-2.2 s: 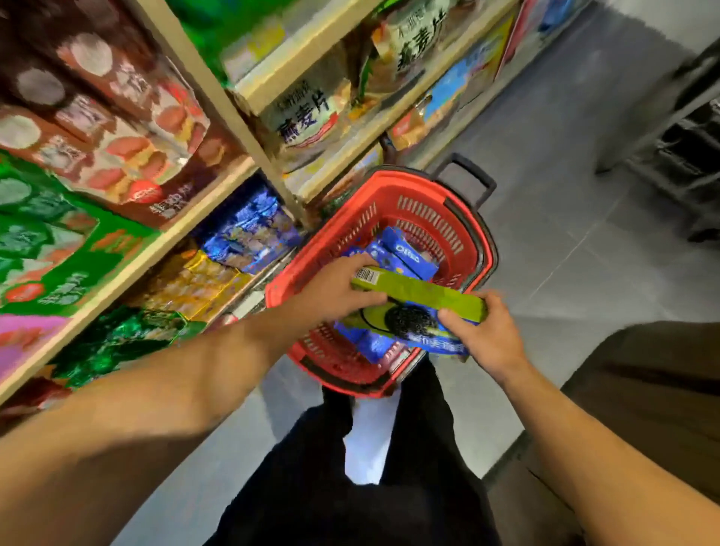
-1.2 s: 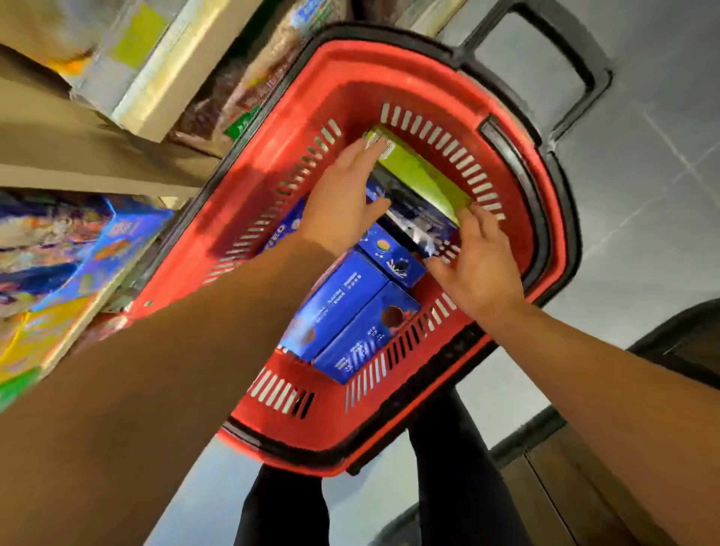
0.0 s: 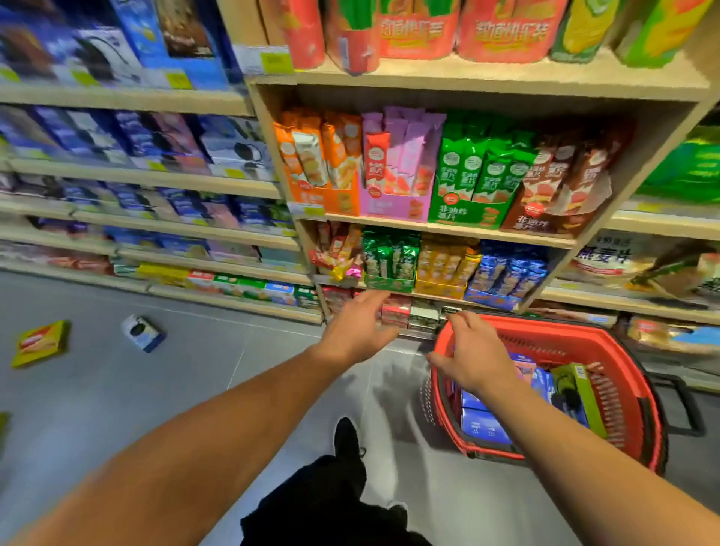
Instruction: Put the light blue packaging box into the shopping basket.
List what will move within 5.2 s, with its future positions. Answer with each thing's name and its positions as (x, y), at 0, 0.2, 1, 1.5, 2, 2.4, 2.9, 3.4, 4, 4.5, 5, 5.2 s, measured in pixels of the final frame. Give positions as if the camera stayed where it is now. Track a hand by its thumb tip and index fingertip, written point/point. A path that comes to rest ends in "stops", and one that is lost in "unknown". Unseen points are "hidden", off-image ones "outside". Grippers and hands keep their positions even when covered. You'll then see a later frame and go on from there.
light blue Oreo box: (143, 332) (143, 332) (143, 332) (143, 332) (143, 332) (143, 332) (143, 332) (139, 334) (78, 314) outside (12, 309) (4, 343)
left hand: (397, 325)/(384, 288) (328, 342)/(312, 306) (32, 393)/(21, 370) (13, 333)/(0, 325) (25, 303)/(17, 302) (41, 314)/(39, 318) (118, 337)/(116, 343) (132, 343)/(132, 344) (53, 328)/(58, 318) outside outside/(14, 277) outside/(13, 302)
right hand: (427, 356)/(448, 320) (374, 367)/(393, 324) (97, 376)/(121, 333) (69, 325)/(90, 300) (67, 294)/(83, 280) (62, 301)/(84, 294) (132, 334)/(144, 328) (145, 337)/(150, 339) (71, 302)/(95, 289) outside/(16, 256) outside/(29, 294) outside/(21, 332)

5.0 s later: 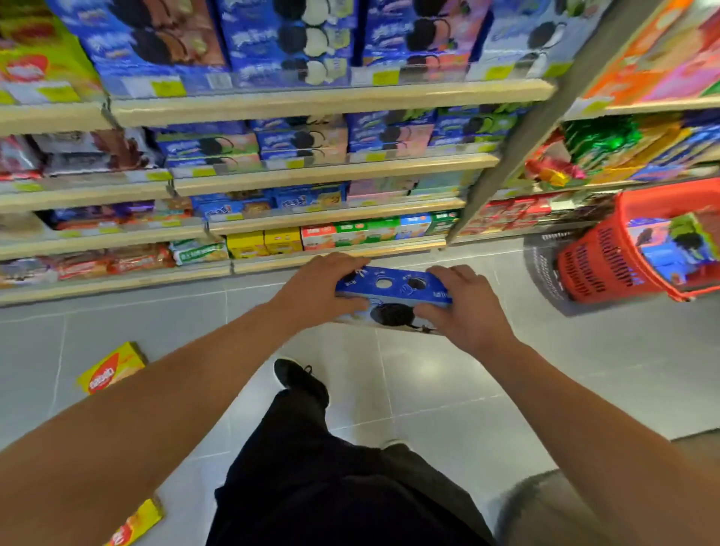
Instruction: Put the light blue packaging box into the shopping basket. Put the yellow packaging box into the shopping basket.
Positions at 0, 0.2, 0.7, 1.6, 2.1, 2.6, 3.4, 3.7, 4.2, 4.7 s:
light blue Oreo box: (393, 299) (483, 331) (655, 281) outside outside outside (680, 253) (677, 259) stops
left hand: (367, 305)/(368, 261) (467, 337)/(468, 284) (668, 261)/(671, 222) outside outside outside (707, 231)/(711, 217) outside outside outside
right hand: (416, 311)/(428, 273) (517, 353)/(536, 312) (715, 292)/outside outside outside outside outside outside outside outside

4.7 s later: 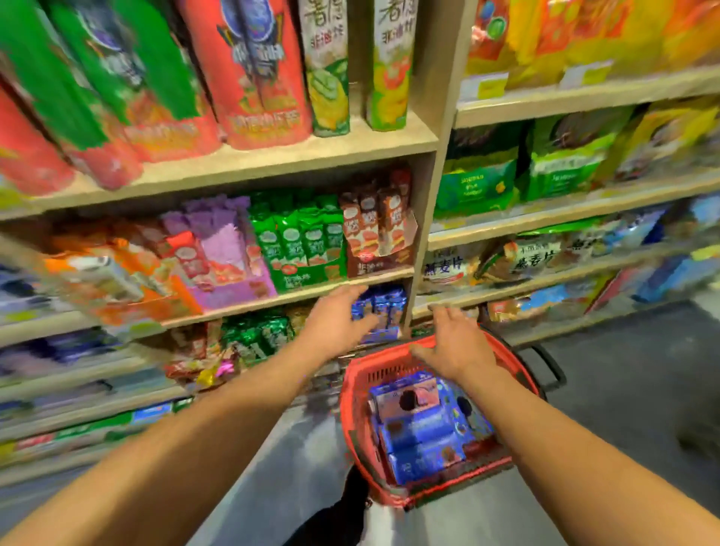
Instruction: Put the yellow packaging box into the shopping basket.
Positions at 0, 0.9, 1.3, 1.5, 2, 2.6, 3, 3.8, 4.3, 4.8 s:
left hand: (375, 317)/(364, 287) outside outside outside outside outside outside outside outside outside
right hand: (408, 346)/(431, 310) outside outside outside outside outside outside outside outside outside

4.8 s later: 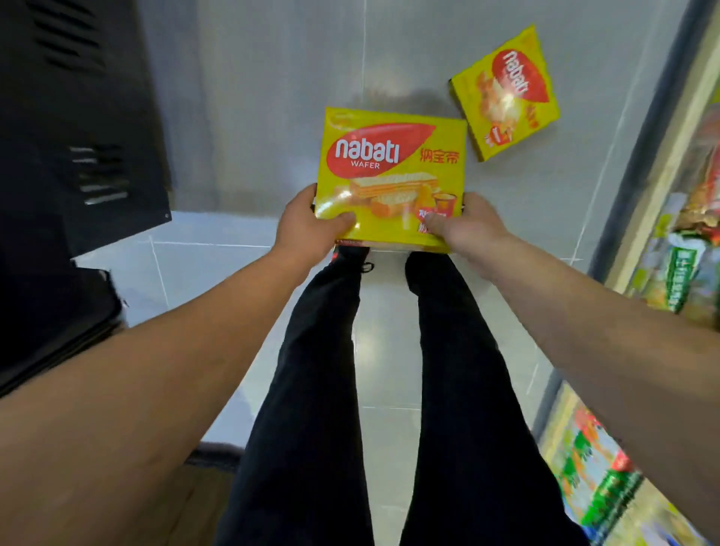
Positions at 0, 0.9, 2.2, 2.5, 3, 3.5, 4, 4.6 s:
yellow Nabati wafer box: (391, 179) outside outside outside outside outside outside outside
left hand: (353, 215)/(339, 191) outside/(545, 510) outside outside outside outside outside outside
right hand: (416, 210)/(428, 198) outside outside outside outside outside outside outside

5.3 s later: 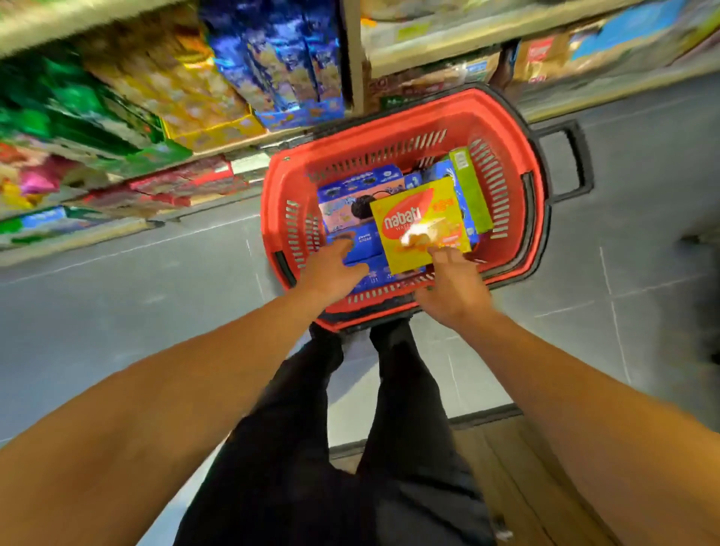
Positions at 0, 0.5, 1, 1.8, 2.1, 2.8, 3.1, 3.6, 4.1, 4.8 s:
left hand: (363, 268)/(356, 246) (175, 359)/(139, 304) outside outside outside outside outside outside outside outside
right hand: (418, 287)/(431, 245) (275, 350)/(269, 285) (18, 497)/outside outside outside outside outside outside outside outside

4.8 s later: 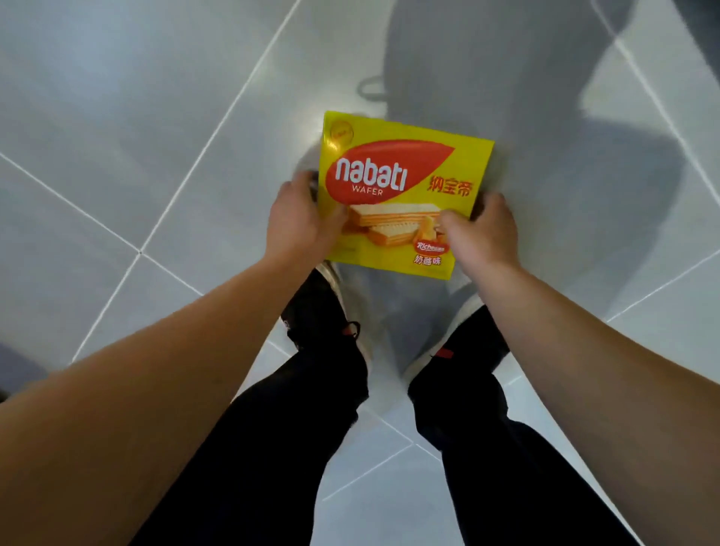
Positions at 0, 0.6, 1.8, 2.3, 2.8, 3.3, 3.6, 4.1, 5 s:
yellow Nabati wafer box: (399, 194) (613, 402) hidden hidden hidden hidden hidden hidden outside
left hand: (349, 204)/(326, 183) outside/(228, 282) unknown
right hand: (440, 212)/(458, 208) outside unknown

